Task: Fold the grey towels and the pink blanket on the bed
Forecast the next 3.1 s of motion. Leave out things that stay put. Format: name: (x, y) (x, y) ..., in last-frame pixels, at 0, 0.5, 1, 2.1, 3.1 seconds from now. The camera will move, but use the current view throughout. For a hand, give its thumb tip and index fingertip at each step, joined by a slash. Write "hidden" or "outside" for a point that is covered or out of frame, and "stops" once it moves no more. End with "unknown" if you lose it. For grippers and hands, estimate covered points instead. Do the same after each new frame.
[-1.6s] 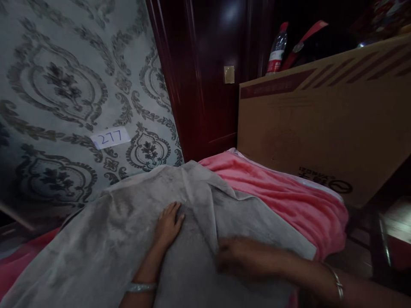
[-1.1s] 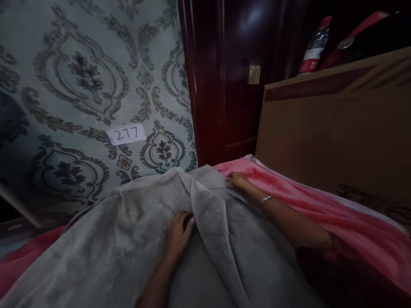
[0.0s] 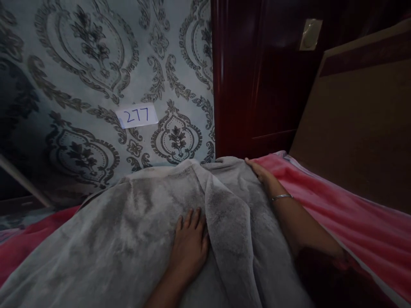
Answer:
grey plush towel: (180, 238) (180, 238) (184, 237) (170, 260) (200, 246)
right hand: (243, 158)/(240, 167) (250, 162)/(244, 156) (258, 175)/(260, 173) (184, 291)/(165, 290) (275, 196)/(273, 189)

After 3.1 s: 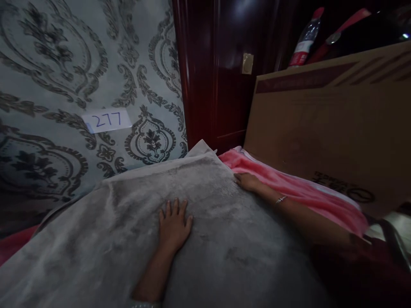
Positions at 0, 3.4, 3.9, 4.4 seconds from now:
grey plush towel: (183, 233) outside outside (184, 277)

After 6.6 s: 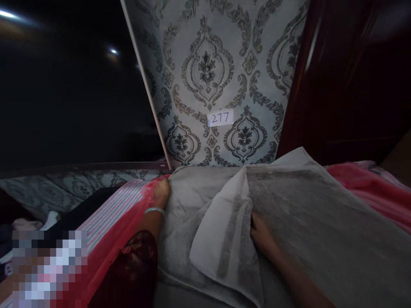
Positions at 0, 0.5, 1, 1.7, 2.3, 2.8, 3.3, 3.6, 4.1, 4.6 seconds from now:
grey plush towel: (260, 235) (259, 231) (259, 226) (260, 241) (261, 246) (262, 235) (260, 233) (259, 231) (255, 232) (254, 231)
left hand: (167, 185)/(168, 186) (180, 177)/(178, 172) (180, 172)/(178, 173) (197, 192)/(196, 191) (198, 217)/(191, 216) (181, 126)/(180, 126) (181, 144)/(182, 145) (177, 149)/(177, 149) (201, 192)/(203, 191) (178, 183)/(173, 178)

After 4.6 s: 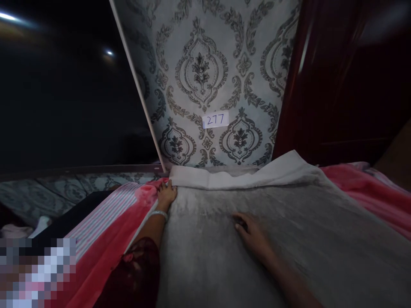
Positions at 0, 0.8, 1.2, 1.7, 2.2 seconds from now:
grey plush towel: (250, 235) (240, 239) (237, 227) (234, 222) (234, 217)
left hand: (173, 186)/(169, 181) (206, 195)/(206, 189) (206, 196)/(206, 188) (206, 196)/(202, 187) (196, 189)/(190, 180)
right hand: (237, 225)/(231, 216) (244, 207)/(237, 201) (228, 180)/(228, 174) (224, 179)/(226, 165) (271, 179)/(269, 171)

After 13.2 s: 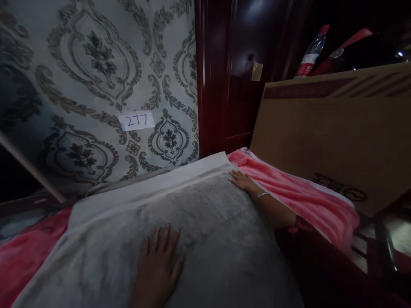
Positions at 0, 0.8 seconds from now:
grey plush towel: (170, 240) (195, 268)
left hand: (179, 257)/(179, 232) outside/(89, 286)
right hand: (228, 178)/(228, 172) (241, 212)/(238, 200)

